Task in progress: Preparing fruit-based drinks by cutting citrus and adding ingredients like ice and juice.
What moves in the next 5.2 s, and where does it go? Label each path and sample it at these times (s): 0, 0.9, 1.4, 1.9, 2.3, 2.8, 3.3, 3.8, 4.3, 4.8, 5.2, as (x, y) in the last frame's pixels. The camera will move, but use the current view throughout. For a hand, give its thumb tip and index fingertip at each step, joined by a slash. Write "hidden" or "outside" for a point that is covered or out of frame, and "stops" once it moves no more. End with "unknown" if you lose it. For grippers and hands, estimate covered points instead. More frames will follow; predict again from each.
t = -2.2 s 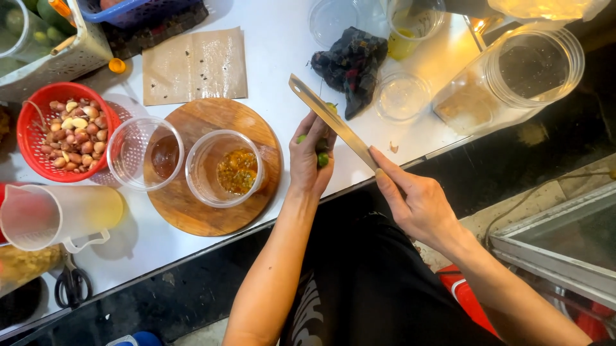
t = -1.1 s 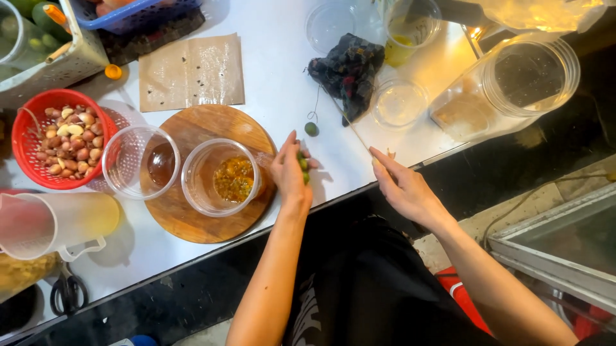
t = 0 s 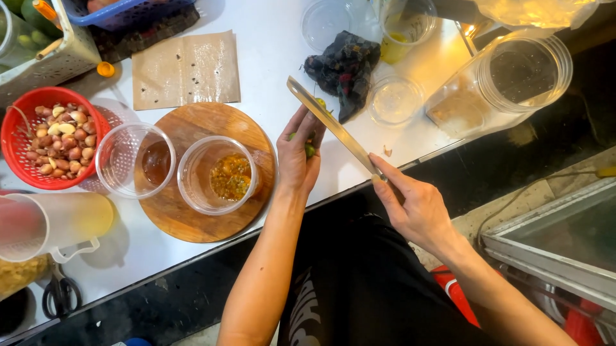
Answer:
knife with wooden handle: (344, 136) (335, 120) (363, 114) (352, 127) (346, 129) (346, 126) (353, 134) (357, 121) (352, 123) (351, 128) (347, 124)
left hand: (313, 117)/(306, 103) (316, 129)/(305, 120) (299, 121)/(307, 120) (321, 110)/(314, 94) (316, 110)/(310, 96) (322, 110)/(313, 96) (313, 145)/(299, 134) (307, 106)/(315, 103) (319, 107)/(315, 90) (318, 108)/(312, 92) (321, 112)/(315, 97)
right hand: (375, 183)/(370, 155) (366, 157)/(355, 143) (379, 160)/(374, 141) (378, 179)/(377, 149) (383, 179)/(372, 154) (386, 177)/(374, 151) (378, 163)/(366, 153) (384, 164)/(371, 153) (388, 172)/(379, 144) (385, 178)/(374, 151) (383, 176)/(371, 150)

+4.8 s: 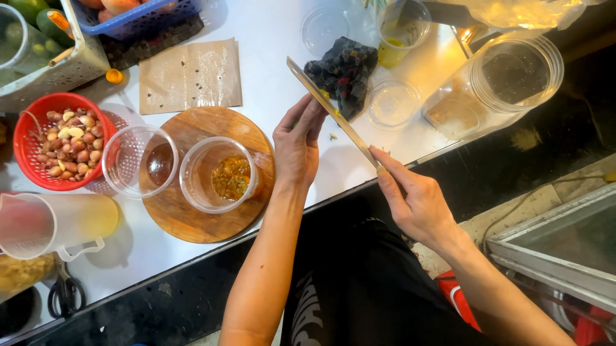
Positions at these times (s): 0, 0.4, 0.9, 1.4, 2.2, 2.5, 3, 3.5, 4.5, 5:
knife with wooden handle: (345, 125) (341, 121) (351, 127) (358, 119) (354, 112) (340, 115) (342, 117) (331, 89) (315, 93) (315, 93)
small green lime: hidden hidden hidden (292, 124) (317, 87) (317, 83) (318, 89) (321, 100) (291, 71) (214, 120)
left hand: (314, 107)/(310, 93) (318, 111)/(312, 97) (309, 115)/(298, 109) (300, 120)/(301, 104) (308, 93)/(306, 72) (306, 96)/(303, 76) (311, 98)/(303, 82) (315, 107)/(309, 91) outside outside
right hand: (378, 173)/(367, 147) (376, 171)/(365, 146) (372, 154)/(360, 143) (379, 150)/(369, 140) (384, 158)/(372, 136) (374, 163)/(366, 135) (375, 162)/(364, 136) (356, 128)/(353, 110) (294, 92)/(289, 62) (214, 136)/(212, 106)

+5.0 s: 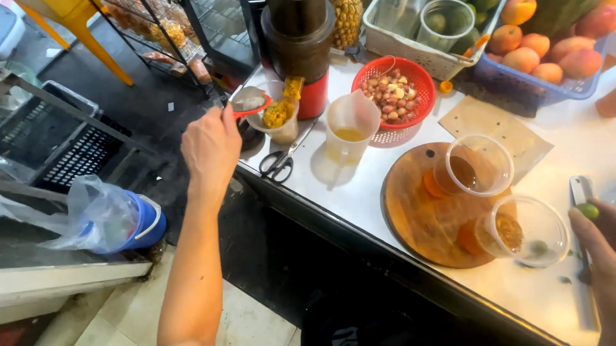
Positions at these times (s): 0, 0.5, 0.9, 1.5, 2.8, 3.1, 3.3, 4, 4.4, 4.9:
small red-handled strainer: (249, 101) (449, 142) (460, 146) (461, 147) (457, 145) (458, 144) (456, 146) (457, 143) (455, 142) (458, 134)
small green lime: (588, 211) (517, 151) (463, 144) (467, 138) hidden hidden hidden hidden hidden hidden
small green lime: hidden hidden hidden hidden (537, 236) (554, 177) (479, 148) (463, 135) (461, 144) hidden
left hand: (229, 111)/(222, 132) (413, 147)/(413, 171) (450, 146)/(433, 168) (440, 151)/(428, 175) (439, 153)/(426, 178) (439, 153)/(429, 175) (437, 154)/(424, 177) (436, 153)/(431, 171) (435, 152)/(432, 170) (436, 150)/(431, 175)
right hand: (581, 219)/(589, 203) (511, 164)/(518, 142) (460, 152)/(470, 144) (462, 145)/(475, 143) (530, 238)/(535, 234) (547, 186)/(550, 177) (483, 157)/(486, 146) (455, 139)/(475, 140) (455, 140)/(474, 153) (502, 137)/(500, 161)

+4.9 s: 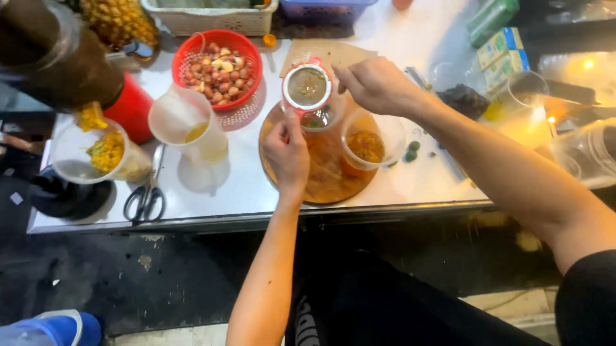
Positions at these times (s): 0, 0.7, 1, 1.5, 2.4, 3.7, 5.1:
small red-handled strainer: (307, 86) (314, 94) (314, 99) (311, 97) (311, 98) (379, 126) (373, 124)
small green lime: (414, 146) (420, 93) (324, 94) (310, 91) (318, 101) hidden hidden
small green lime: (410, 156) (410, 156) (410, 156) (410, 156) (410, 156) (394, 117) (380, 118)
left hand: (292, 114)/(302, 139) (299, 116)/(308, 139) (302, 118)/(306, 144) (302, 119)/(309, 140) (300, 118)/(309, 141) (360, 140)/(360, 167) (360, 141)/(357, 166)
right hand: (341, 73)/(352, 95) (412, 105)/(415, 92) (329, 99)/(325, 89) (310, 92)/(321, 89) (324, 99)/(345, 103) (397, 125)/(395, 110) (373, 116)/(396, 126)

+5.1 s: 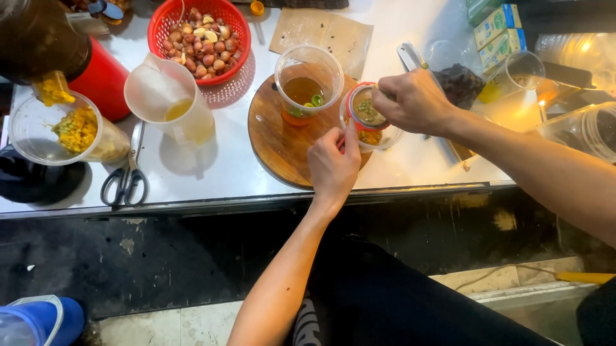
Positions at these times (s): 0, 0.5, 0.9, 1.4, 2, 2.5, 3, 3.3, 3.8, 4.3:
small red-handled strainer: (370, 106) (371, 98) (370, 106) (374, 112) (375, 111) (376, 111) (374, 106) (376, 102) (393, 117) (406, 139)
clear plastic cup with passion fruit pulp: (371, 124) (371, 124) (371, 124) (371, 124) (371, 124) (371, 124) (371, 124) (371, 124) (371, 124) (387, 130)
small green lime: hidden hidden hidden (404, 96) (381, 102) (383, 101) (380, 105) (411, 123) hidden hidden
left hand: (355, 125)/(351, 152) (349, 123)/(351, 150) (351, 125)/(353, 152) (356, 131)/(351, 157) (357, 132)/(354, 155) (357, 131)/(354, 155) (356, 127)/(356, 155) (355, 131)/(357, 160) (372, 138)/(369, 168) (387, 158)/(379, 189)
right hand: (369, 96)/(394, 107) (417, 87)/(420, 116) (386, 151)/(391, 142) (405, 111)/(399, 86) (378, 109)/(391, 106) (377, 107)/(392, 106) (374, 112)/(398, 116) (418, 105)/(430, 138) (416, 130)/(402, 108) (424, 131)/(405, 108)

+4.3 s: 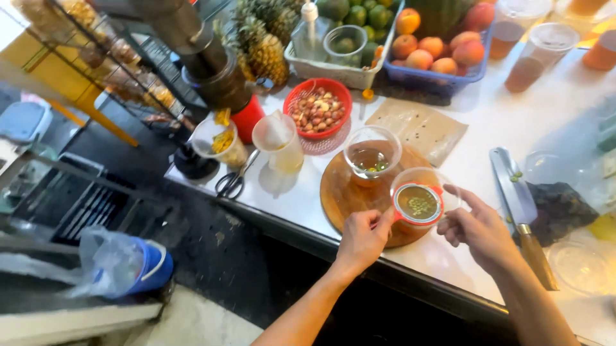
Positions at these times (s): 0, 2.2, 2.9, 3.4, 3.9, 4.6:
clear plastic cup of amber tea: (371, 156) outside outside outside outside outside
clear plastic cup with passion fruit pulp: (422, 202) outside outside outside stops
left hand: (394, 212)/(383, 239) outside outside outside outside outside
right hand: (455, 213)/(445, 188) outside outside outside outside outside

